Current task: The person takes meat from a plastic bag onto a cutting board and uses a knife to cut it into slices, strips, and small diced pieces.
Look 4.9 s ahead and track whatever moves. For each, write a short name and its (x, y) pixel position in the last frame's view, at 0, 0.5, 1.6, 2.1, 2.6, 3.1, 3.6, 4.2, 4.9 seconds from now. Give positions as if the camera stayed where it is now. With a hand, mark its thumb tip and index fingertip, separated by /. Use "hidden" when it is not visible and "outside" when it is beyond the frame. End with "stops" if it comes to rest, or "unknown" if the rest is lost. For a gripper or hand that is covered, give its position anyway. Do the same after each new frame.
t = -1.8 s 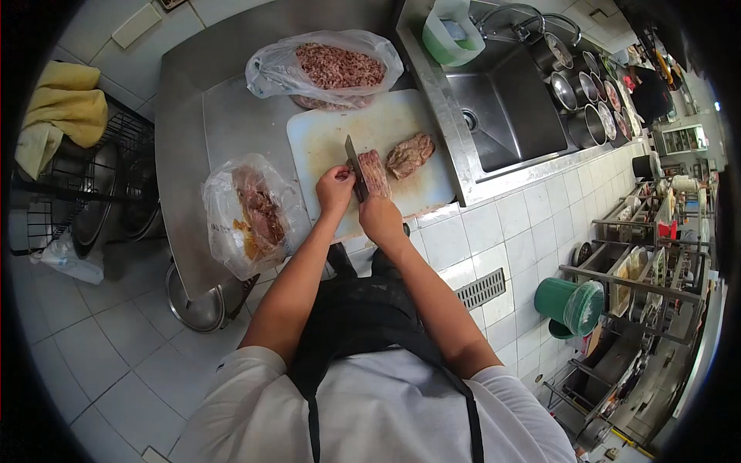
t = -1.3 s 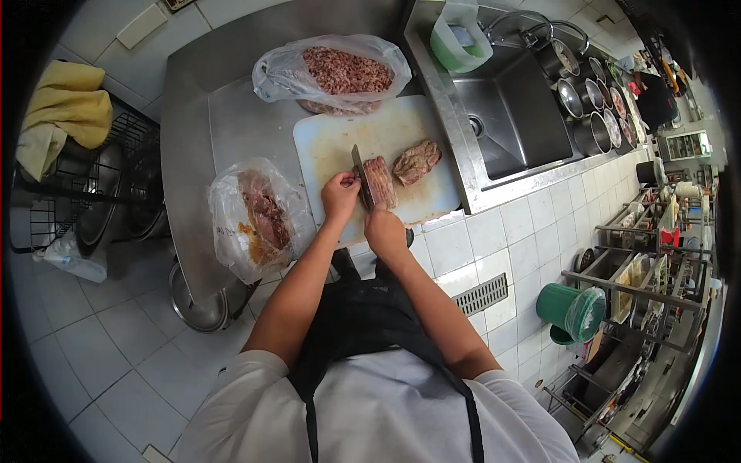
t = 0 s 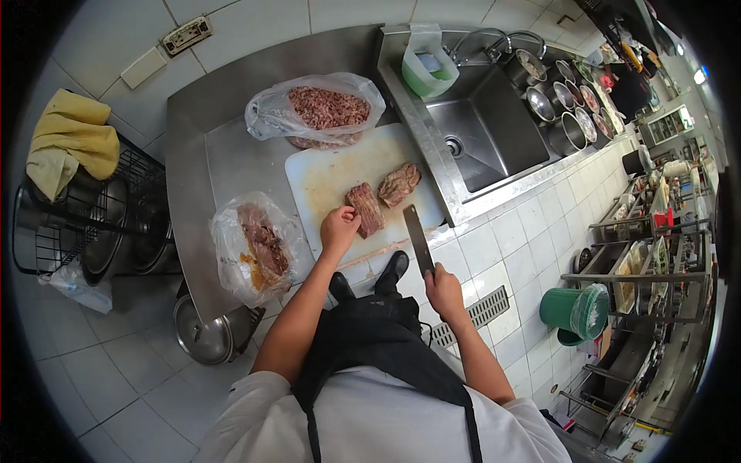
kitchen knife: (418, 241) (399, 224) (379, 204) (383, 209) (387, 214) (392, 217) (390, 194) (375, 203) (367, 187)
left hand: (361, 220)/(351, 212) (376, 234)/(374, 188) (378, 232)/(369, 188) (366, 230)/(351, 198) (415, 220)/(409, 193) (590, 310)/(589, 287) (376, 235)/(366, 191) (373, 230)/(362, 191) (373, 225)/(369, 191)
right hand: (427, 272)/(434, 276) (414, 252)/(420, 253) (391, 235)/(396, 236) (395, 242)/(401, 243) (402, 244)/(406, 243) (405, 244)/(411, 244) (404, 232)/(409, 229) (389, 243)/(393, 240) (380, 223)/(385, 221)

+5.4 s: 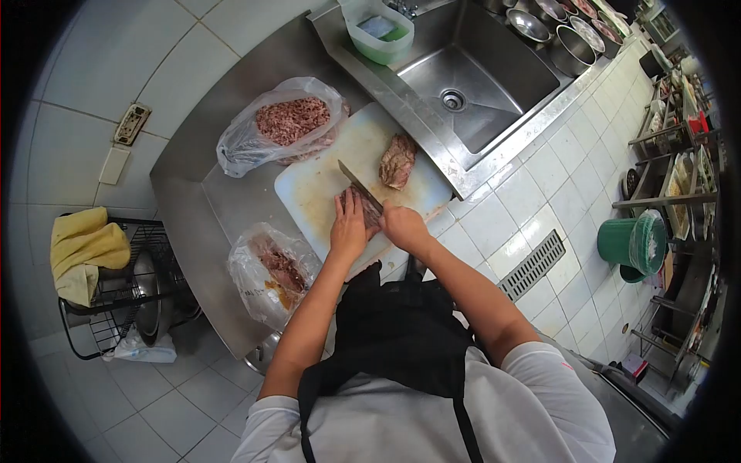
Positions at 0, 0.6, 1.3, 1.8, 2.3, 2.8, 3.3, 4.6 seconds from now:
kitchen knife: (362, 189) (368, 206) (370, 208) (365, 200) (364, 197) (370, 196) (380, 197) (385, 194)
left hand: (377, 228)/(352, 193) (379, 229)/(351, 194) (378, 227)/(355, 196) (374, 230)/(352, 192) (374, 231)/(348, 192) (372, 231)/(351, 193) (376, 232)/(366, 196) (380, 222)/(369, 201)
right hand: (382, 218)/(390, 212) (391, 241)/(397, 237) (392, 238)/(396, 235) (384, 233)/(391, 230) (385, 231)/(394, 228) (386, 228)/(396, 224) (400, 228)/(407, 225) (406, 226)/(412, 224)

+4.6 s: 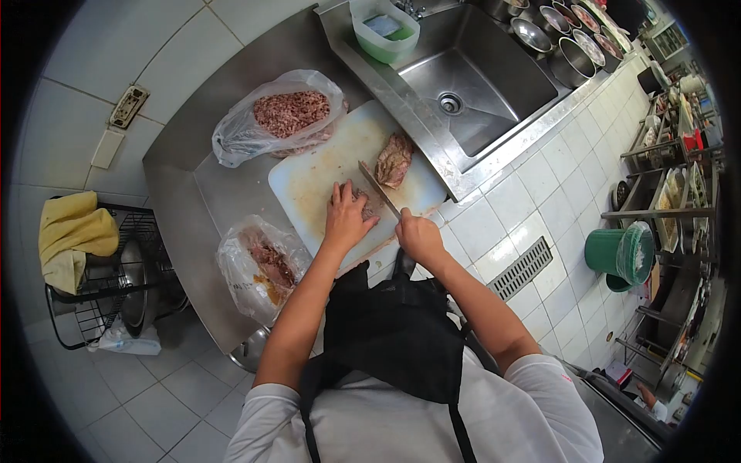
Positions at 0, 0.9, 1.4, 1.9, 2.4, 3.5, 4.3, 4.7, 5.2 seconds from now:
kitchen knife: (381, 192) (375, 209) (369, 199) (361, 193) (367, 197) (378, 193) (372, 196) (365, 192) (363, 189)
left hand: (374, 220)/(364, 198) (368, 229)/(348, 194) (351, 211)/(336, 195) (364, 228)/(343, 186) (367, 225)/(357, 196) (363, 203)/(355, 190) (361, 198)/(355, 190) stops
right hand: (401, 224)/(407, 223) (396, 237)/(403, 235) (392, 234)/(399, 232) (381, 230)/(386, 228) (388, 232)/(395, 230) (396, 226)/(404, 225) (395, 229)/(401, 228) (389, 224)/(394, 222) (384, 225)/(390, 222)

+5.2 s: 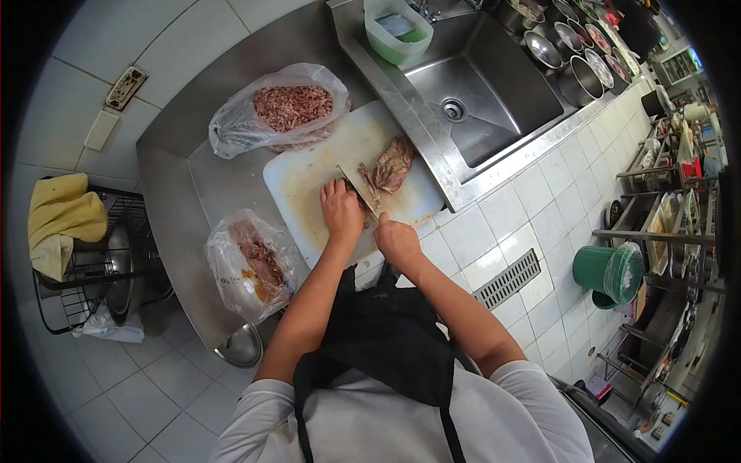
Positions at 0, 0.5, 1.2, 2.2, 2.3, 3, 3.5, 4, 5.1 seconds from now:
kitchen knife: (360, 192) (373, 209) (364, 201) (360, 208) (361, 206) (358, 199) (354, 193) (353, 187) (355, 196)
left hand: (355, 199)/(353, 197) (358, 201)/(353, 194) (350, 222)/(334, 194) (353, 225)/(346, 195) (352, 225)/(346, 195) (353, 212)/(342, 186) stops
right hand: (378, 230)/(385, 227) (394, 240)/(402, 238) (385, 232)/(393, 230) (376, 243)/(383, 243) (378, 241)/(386, 241) (374, 244)/(380, 243) (367, 231)/(372, 232) (364, 225)/(372, 225) (373, 236)/(380, 234)

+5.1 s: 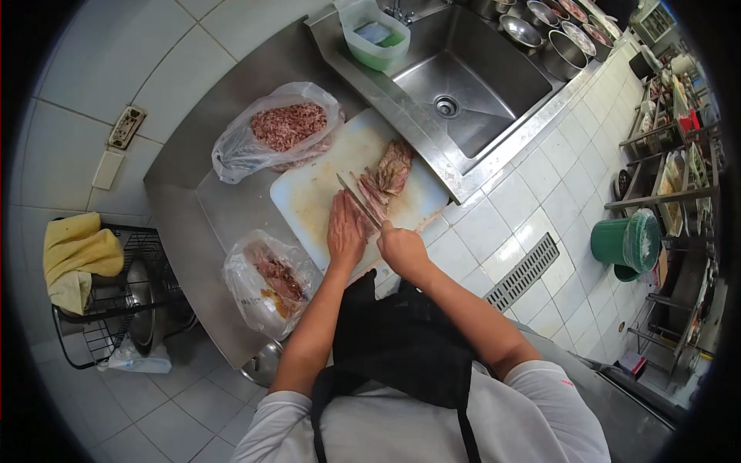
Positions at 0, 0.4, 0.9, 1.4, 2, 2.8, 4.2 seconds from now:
kitchen knife: (360, 201) (361, 203) (359, 202) (365, 210) (353, 195) (363, 205) (387, 200)
right hand: (383, 238)/(390, 235) (383, 243)/(390, 241) (381, 241)/(387, 240) (384, 245)/(390, 241) (371, 229)/(377, 226) (381, 238)/(389, 236) (408, 234)/(416, 235)

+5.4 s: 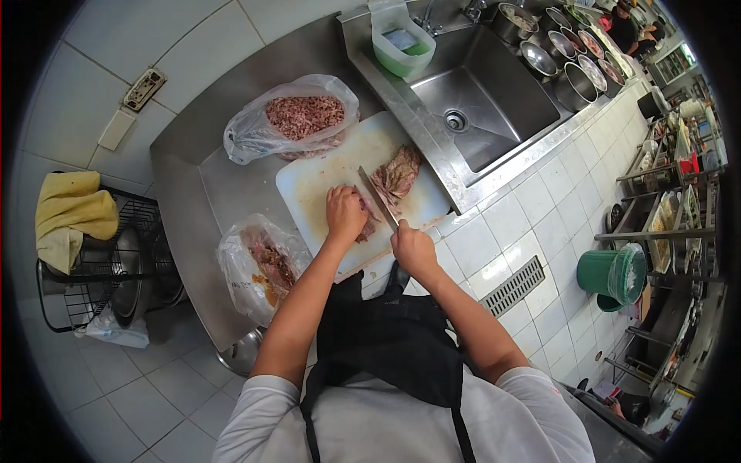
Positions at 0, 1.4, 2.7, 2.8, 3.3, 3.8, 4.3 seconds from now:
kitchen knife: (379, 197) (360, 185) (379, 206) (385, 199) (387, 220) stops
rectangular block of meat: (359, 219) (359, 219) (360, 217) (359, 216) (358, 222) (347, 229) (337, 225)
left hand: (364, 205)/(360, 199) (352, 195)/(350, 192) (363, 226)/(348, 195) (367, 230)/(351, 196) (354, 234)/(360, 211) (336, 230)/(342, 226) (342, 221)/(345, 215)
right hand: (396, 233)/(404, 234) (374, 220)/(382, 216) (398, 237)/(404, 238) (400, 232)/(407, 234) (405, 250)/(412, 251) stops

